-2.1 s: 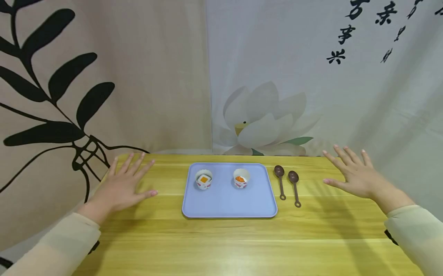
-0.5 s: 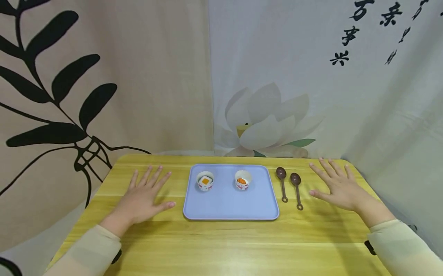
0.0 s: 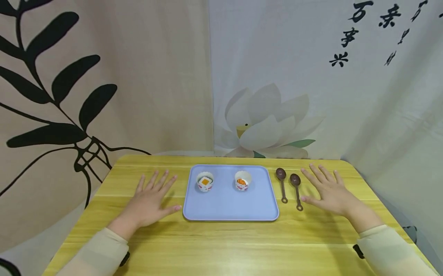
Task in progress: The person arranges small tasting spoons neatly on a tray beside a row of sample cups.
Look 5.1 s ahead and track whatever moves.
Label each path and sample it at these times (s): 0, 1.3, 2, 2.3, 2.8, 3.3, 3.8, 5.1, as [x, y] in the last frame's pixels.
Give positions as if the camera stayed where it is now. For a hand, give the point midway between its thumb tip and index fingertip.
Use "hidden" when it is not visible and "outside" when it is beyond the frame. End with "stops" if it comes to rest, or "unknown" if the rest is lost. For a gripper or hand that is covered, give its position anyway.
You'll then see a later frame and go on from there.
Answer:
left hand: [175, 189] [187, 194] unknown
right hand: [298, 182] [275, 190] [267, 195] [265, 198] unknown

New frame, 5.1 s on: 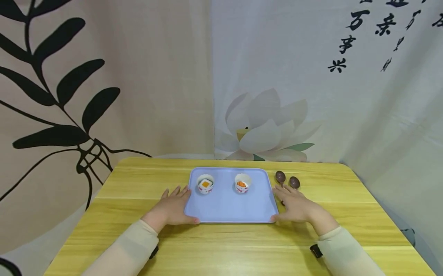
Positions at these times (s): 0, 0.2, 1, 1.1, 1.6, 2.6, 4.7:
brown tasting spoon: [295, 184] [295, 184] [295, 184] [295, 184] [295, 184] [295, 184] [293, 195]
right hand: [268, 202] [269, 200] [276, 195] [276, 194] [284, 186] [292, 191] [291, 196]

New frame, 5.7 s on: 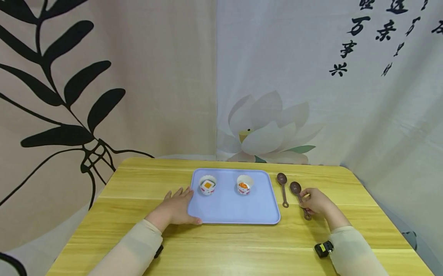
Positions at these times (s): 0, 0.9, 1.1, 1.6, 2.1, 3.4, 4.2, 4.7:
brown tasting spoon: [300, 199] [303, 202] [303, 201] [304, 200] [303, 199] [290, 187] [275, 181] [267, 180]
right hand: [296, 201] [299, 203] [300, 203] [300, 202] [300, 200] [285, 190] [271, 184] [263, 183]

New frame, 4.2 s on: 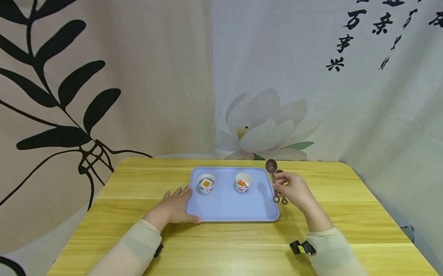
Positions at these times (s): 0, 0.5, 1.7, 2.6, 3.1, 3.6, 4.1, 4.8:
brown tasting spoon: [273, 179] [265, 178] [247, 178] [234, 183] [231, 185] [228, 187] [226, 189] [224, 192]
right hand: [269, 181] [261, 181] [242, 181] [230, 186] [227, 188] [224, 190] [222, 192] [220, 195]

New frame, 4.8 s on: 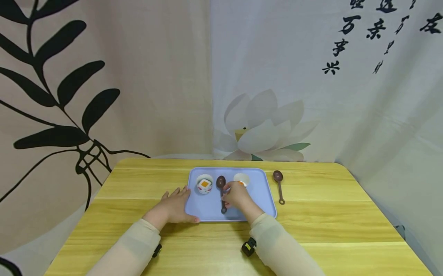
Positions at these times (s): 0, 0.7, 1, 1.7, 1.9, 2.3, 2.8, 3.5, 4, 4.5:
right hand: [218, 195] [218, 195] [218, 195] [218, 196] [219, 196] [220, 195] [226, 191] [236, 189] [243, 186] [257, 177]

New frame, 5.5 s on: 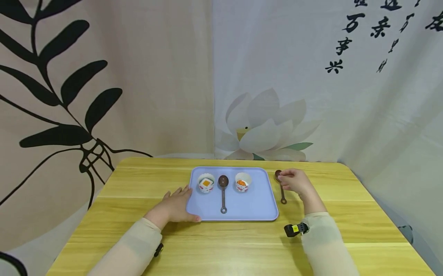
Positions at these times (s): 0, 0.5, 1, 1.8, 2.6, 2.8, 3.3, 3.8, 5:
right hand: [275, 175] [277, 179] [278, 181] [277, 184] [275, 187] [275, 188] [276, 190] [278, 190] [274, 188]

